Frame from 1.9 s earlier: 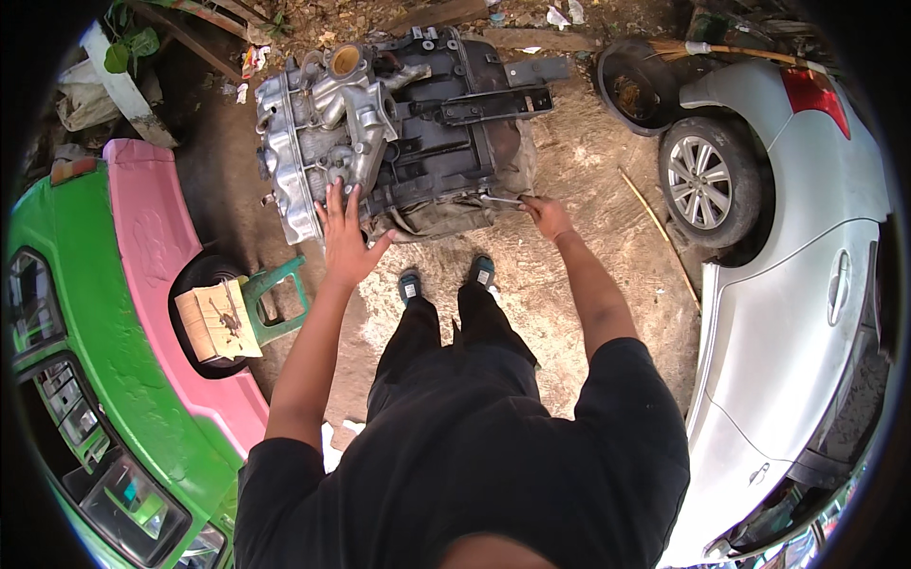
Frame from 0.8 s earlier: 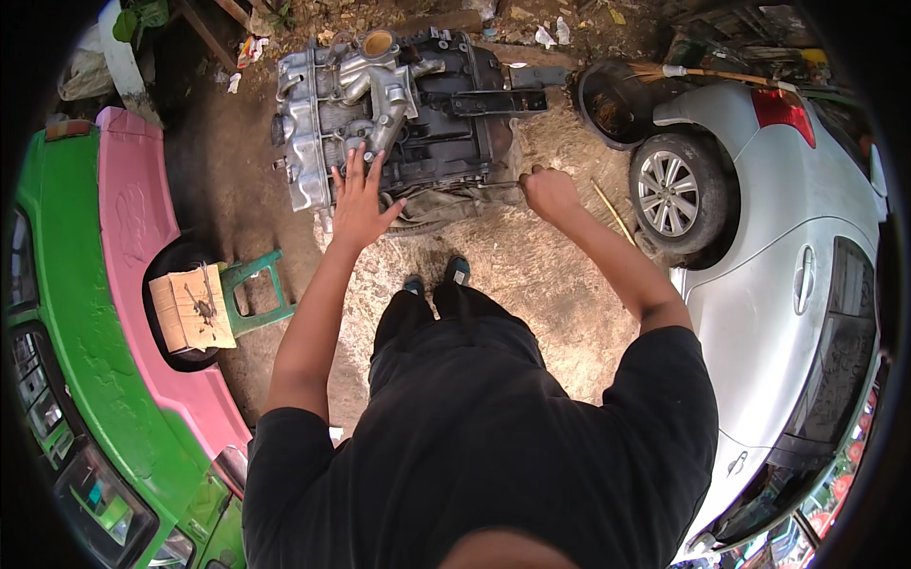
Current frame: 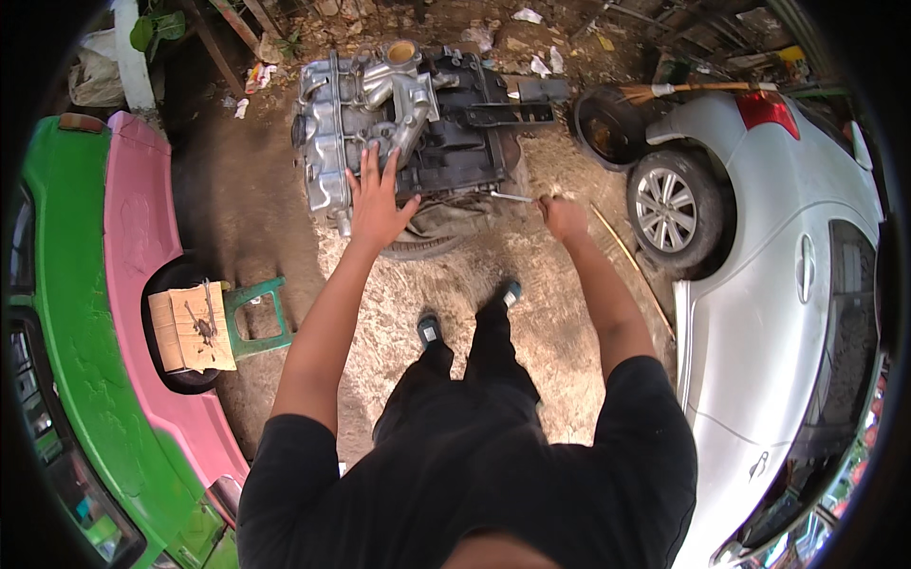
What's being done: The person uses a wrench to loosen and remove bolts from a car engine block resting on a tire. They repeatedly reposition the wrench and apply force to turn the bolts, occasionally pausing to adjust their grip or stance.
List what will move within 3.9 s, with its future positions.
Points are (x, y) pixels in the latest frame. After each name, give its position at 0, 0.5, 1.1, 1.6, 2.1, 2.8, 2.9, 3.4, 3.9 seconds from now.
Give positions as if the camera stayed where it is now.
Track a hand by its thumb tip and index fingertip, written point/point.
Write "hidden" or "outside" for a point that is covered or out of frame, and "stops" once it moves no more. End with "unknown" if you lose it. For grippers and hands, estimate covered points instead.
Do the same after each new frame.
metal wrench: (522, 199) (480, 224) (520, 201) (518, 194) (511, 192) (524, 197) (523, 196) (488, 221) (501, 227)
right hand: (538, 204)/(543, 206) (482, 235)/(471, 248) (533, 205)/(544, 207) (538, 198)/(547, 198) (539, 195)/(540, 195) (536, 199)/(549, 200) (538, 199)/(550, 201) (488, 223)/(484, 235) (500, 239)/(497, 245)

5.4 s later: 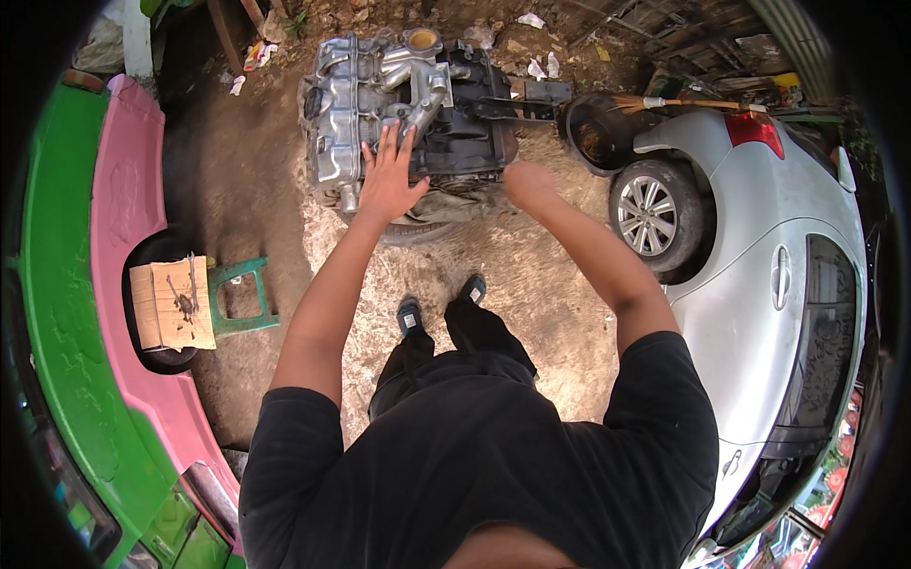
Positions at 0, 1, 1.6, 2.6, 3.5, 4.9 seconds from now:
metal wrench: (497, 182) (509, 186) (497, 213) (507, 207) (497, 185) (514, 180)
left hand: (425, 177)/(411, 125) (415, 186)/(396, 131) (410, 188)/(389, 133) (428, 185)/(418, 131) (433, 184)/(423, 128) (410, 183)/(408, 131)
right hand: (515, 183)/(516, 182) (525, 188)/(530, 190) (499, 221)/(498, 230) (513, 218)/(514, 224) (499, 171)/(493, 170) (516, 174)/(516, 178)

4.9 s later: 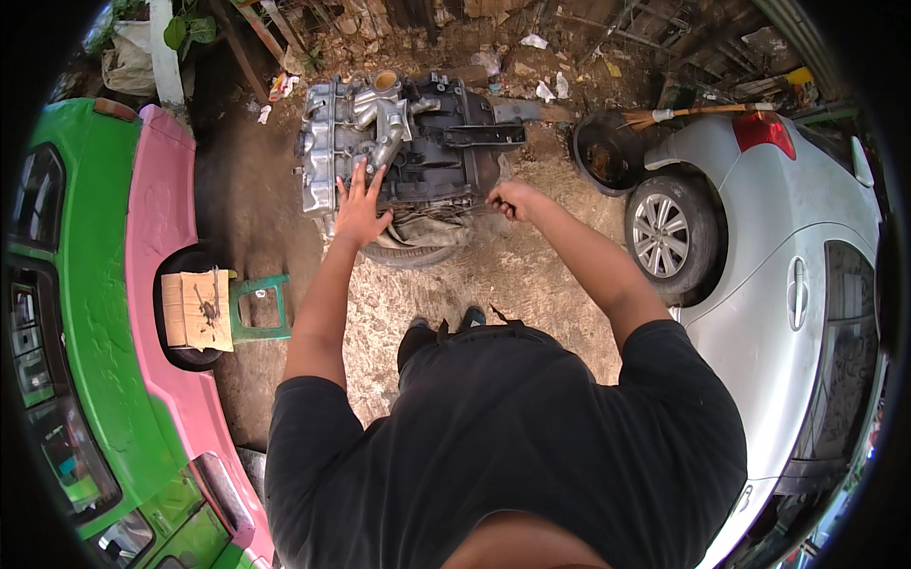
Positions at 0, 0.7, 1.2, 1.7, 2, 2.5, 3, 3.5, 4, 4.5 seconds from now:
metal wrench: (490, 203) (492, 209) (488, 207) (474, 202) (485, 204) (492, 225) (447, 246) (490, 242) (486, 212) (482, 203)
right hand: (492, 197)/(491, 202) (507, 211)/(510, 210) (506, 209)/(509, 212) (495, 206)/(495, 210) (506, 207)/(507, 208) (504, 228)/(508, 230) (445, 246)/(439, 251) (496, 256)/(496, 245) (507, 220)/(506, 220) (498, 208)/(499, 208)

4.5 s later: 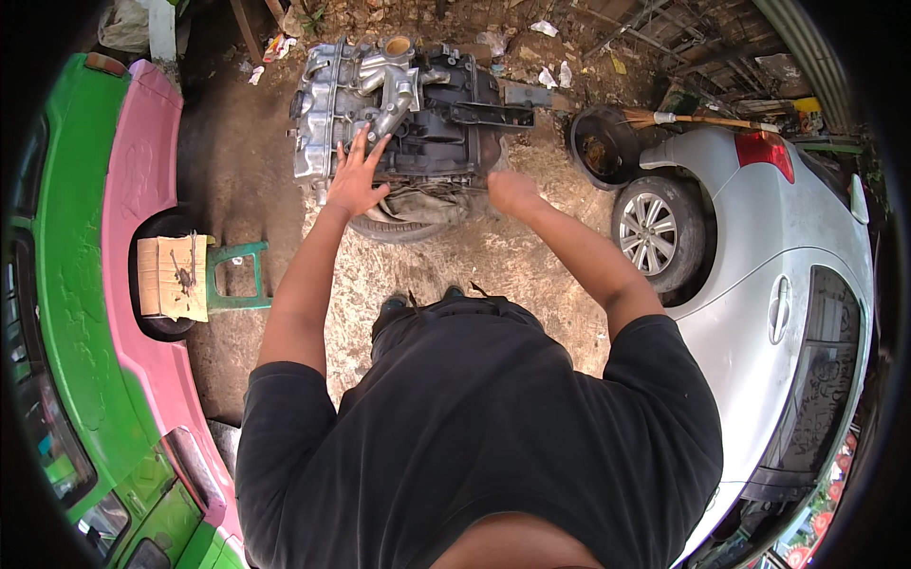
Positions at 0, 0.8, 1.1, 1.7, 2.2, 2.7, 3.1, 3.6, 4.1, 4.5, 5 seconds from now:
metal wrench: (481, 184) (483, 206) (484, 208) (491, 198) (485, 198) (481, 183) (490, 178) (465, 184) (491, 186) (478, 214) (486, 205)
right hand: (498, 190)/(498, 190) (494, 211)/(498, 213) (495, 218)/(495, 217) (500, 209)/(506, 210) (500, 205)/(506, 207) (494, 188)/(498, 186) (500, 177)/(506, 174) (489, 196)/(489, 198) (509, 183)/(517, 185) (487, 223)/(494, 230) (494, 210)/(504, 215)

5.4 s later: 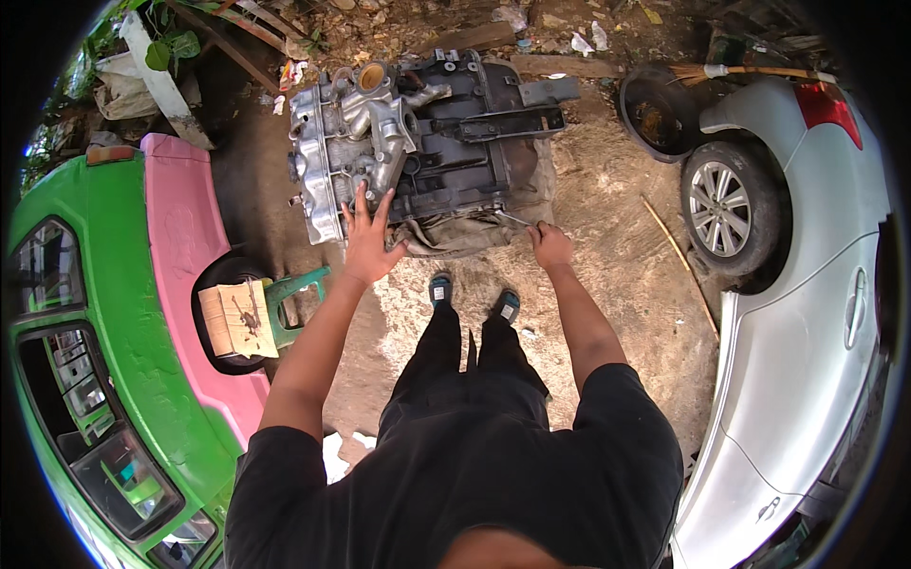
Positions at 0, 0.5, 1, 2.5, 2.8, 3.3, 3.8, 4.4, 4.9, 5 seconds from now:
metal wrench: (521, 222) (490, 239) (529, 250) (521, 213) (521, 212) (519, 209) (524, 222) (516, 245) (520, 211) (513, 212)
left hand: (406, 242)/(390, 188) (406, 244)/(390, 190) (422, 234)/(408, 182) (410, 231)/(400, 180) unknown
right hand: (527, 226)/(539, 231) (487, 239)/(474, 250) (529, 272)/(527, 272) (546, 223)/(549, 226) (545, 221)/(548, 223) (545, 215)/(548, 217) (533, 229)/(542, 233) (527, 254)/(529, 250) (546, 214)/(542, 213) (536, 213)/(536, 212)

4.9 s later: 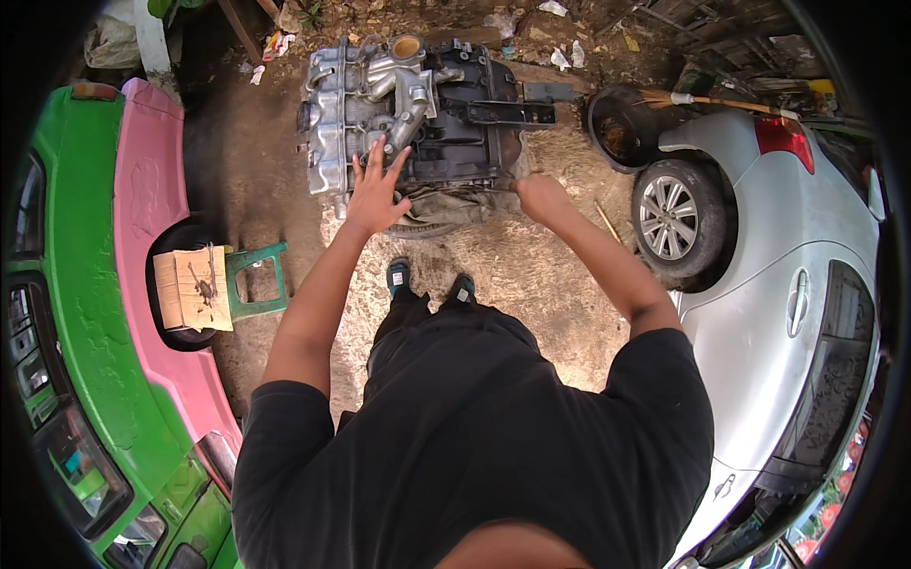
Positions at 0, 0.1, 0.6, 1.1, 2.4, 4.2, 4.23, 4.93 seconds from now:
metal wrench: (505, 191) (500, 190) (502, 190) (505, 200) (509, 196) (506, 210) (505, 209) (507, 198)
right hand: (529, 195)/(524, 194) (521, 193)/(519, 193) (525, 197)/(522, 196) (521, 211)/(517, 203) (528, 206)/(523, 201) (518, 215)/(526, 224) (519, 218)/(526, 227) (521, 205)/(531, 211)

